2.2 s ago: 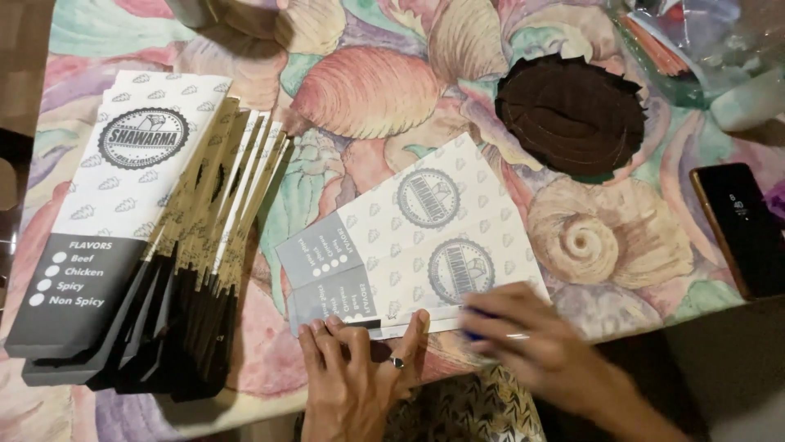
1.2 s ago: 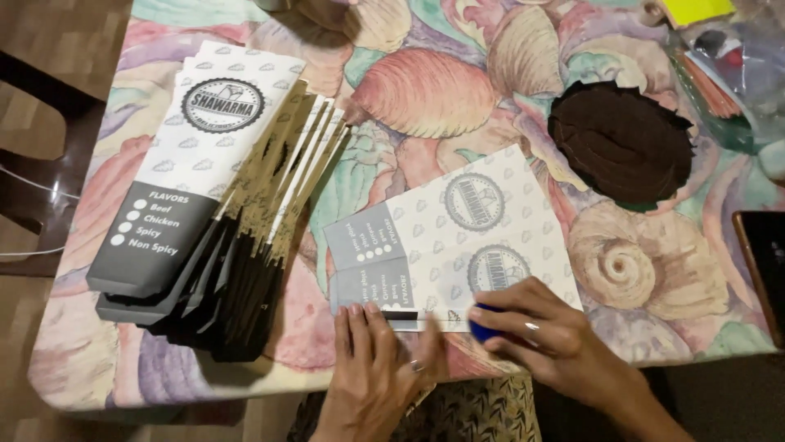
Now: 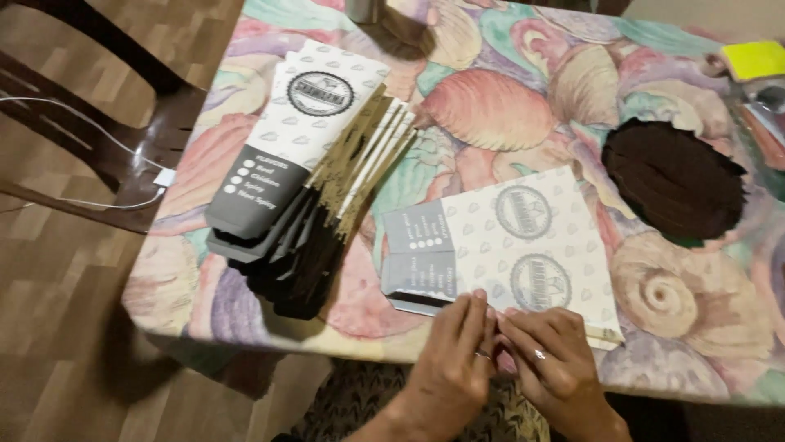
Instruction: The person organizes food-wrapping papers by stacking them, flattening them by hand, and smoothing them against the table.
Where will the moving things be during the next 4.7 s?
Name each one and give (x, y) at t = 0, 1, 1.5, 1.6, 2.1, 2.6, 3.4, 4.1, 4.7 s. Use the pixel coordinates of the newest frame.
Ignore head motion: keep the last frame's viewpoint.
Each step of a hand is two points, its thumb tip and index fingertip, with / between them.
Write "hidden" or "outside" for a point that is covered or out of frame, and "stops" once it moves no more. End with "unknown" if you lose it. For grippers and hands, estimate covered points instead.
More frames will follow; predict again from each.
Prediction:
printed shawarma wrapping paper: (503, 255) (499, 260) (499, 264) (499, 265) (496, 268) (495, 242) (495, 253) (484, 257) (495, 264)
left hand: (504, 343)/(491, 317) (388, 300)/(389, 267) (399, 320)/(405, 308) (404, 306)/(413, 296) (471, 355)/(449, 342) (474, 332)/(456, 282) (490, 331)/(456, 278) (486, 333)/(450, 293) (431, 301)/(425, 299)
right hand: (507, 339)/(501, 319) (495, 334)/(493, 316) (485, 334)/(491, 315) (484, 330)/(491, 316) (525, 300)/(529, 300) (476, 298)/(481, 302) (479, 179)/(484, 174) (493, 253)/(489, 232) (470, 298)/(469, 285)

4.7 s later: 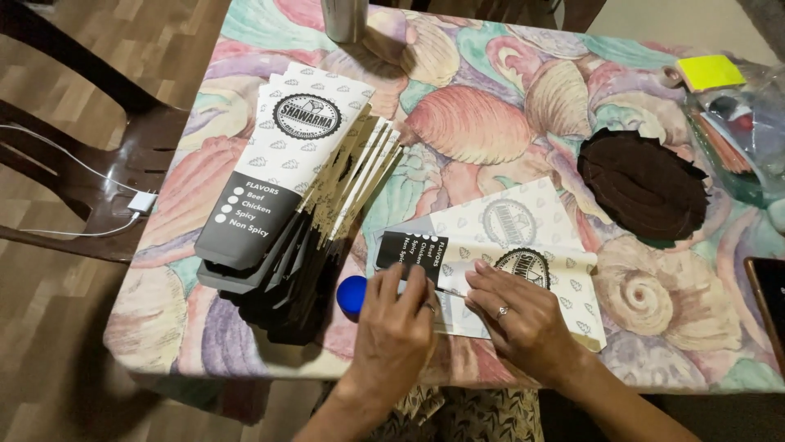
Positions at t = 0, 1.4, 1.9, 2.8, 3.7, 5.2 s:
blue bottle cap: (353, 295) (353, 295) (353, 295) (343, 271) hidden hidden
left hand: (430, 310)/(424, 308) (411, 299)/(415, 288) (423, 305)/(439, 291) (518, 382)/(488, 318) (494, 357)/(467, 299) (515, 384)/(476, 286)
right hand: (468, 304)/(467, 291) (548, 331)/(546, 315) (568, 335)/(567, 320) (355, 303)/(342, 287) (523, 277)/(518, 258) (551, 259)/(554, 247)

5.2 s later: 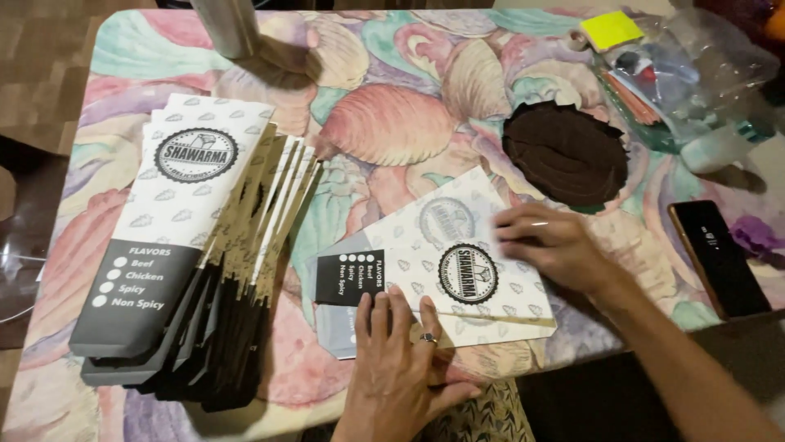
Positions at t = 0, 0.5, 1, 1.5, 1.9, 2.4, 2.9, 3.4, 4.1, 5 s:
blue bottle cap: hidden hidden hidden hidden (570, 235) (585, 237) stops
printed shawarma wrapping paper: (434, 280) (431, 279) (459, 262) (435, 280) (441, 247) (175, 193) stops
printed shawarma wrapping paper: (429, 228) (429, 228) (429, 228) (429, 228) (429, 228) (429, 228) (436, 267) (439, 261) stops
left hand: (482, 390)/(425, 298) (480, 391)/(435, 302) (472, 388)/(446, 321) (404, 336)/(441, 297) (396, 260)/(422, 239) (244, 237)/(166, 229) (332, 283)/(299, 250) (418, 344)/(407, 331) (414, 335)/(410, 325) (412, 338)/(410, 323)
right hand: (495, 252)/(495, 240) (525, 334)/(522, 314) (315, 293)/(305, 284) (553, 248)/(553, 235) (560, 244)/(562, 235) (574, 243)/(571, 231) (496, 345)/(496, 328) (505, 336)/(506, 328) (490, 343)/(491, 331) (460, 349)/(467, 334)

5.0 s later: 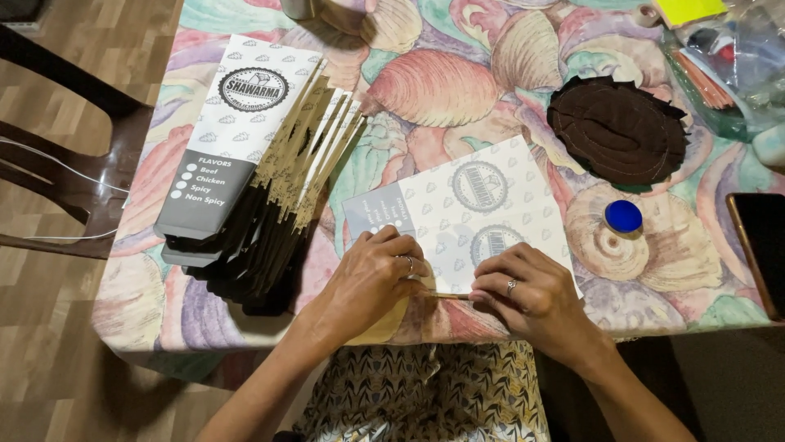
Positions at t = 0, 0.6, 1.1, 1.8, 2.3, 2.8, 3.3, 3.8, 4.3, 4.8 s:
left hand: (423, 289)/(423, 275) (423, 286)/(420, 277) (412, 291)/(416, 277) (359, 289)/(357, 275) (357, 274)/(353, 267) (359, 262)/(352, 269) (372, 288)/(366, 275) (385, 323)/(392, 291) (433, 361)/(424, 274) (439, 380)/(456, 268)
right hand: (465, 300)/(474, 287) (467, 285)/(474, 286) (440, 282)/(450, 276) (412, 297)/(415, 280) (416, 282)/(417, 276) (412, 274)/(417, 271) (414, 279)/(418, 275) (453, 287)/(461, 281) (452, 281)/(458, 280) (493, 279)/(502, 275)

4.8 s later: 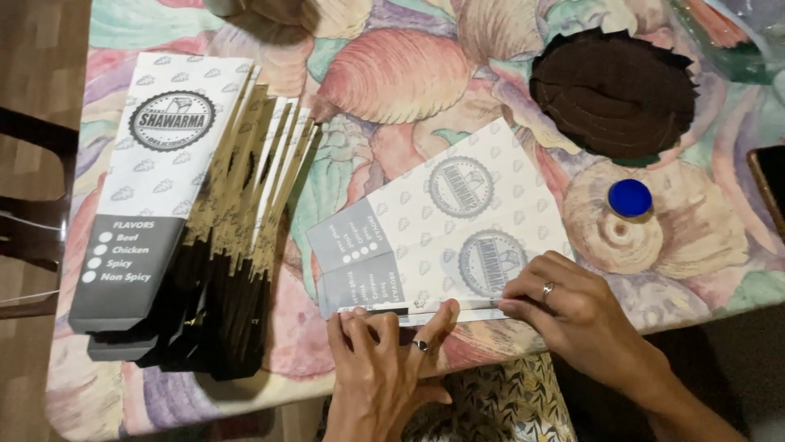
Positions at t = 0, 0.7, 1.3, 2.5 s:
blue bottle cap: (629, 198) (629, 198) (629, 198) (561, 303)
left hand: (452, 410)/(453, 299) (452, 401)/(470, 300) (454, 395)/(470, 299) (380, 328)/(456, 299)
right hand: (497, 306)/(507, 301) (500, 305)/(513, 295) (524, 294)/(531, 291) (552, 325)/(544, 284)

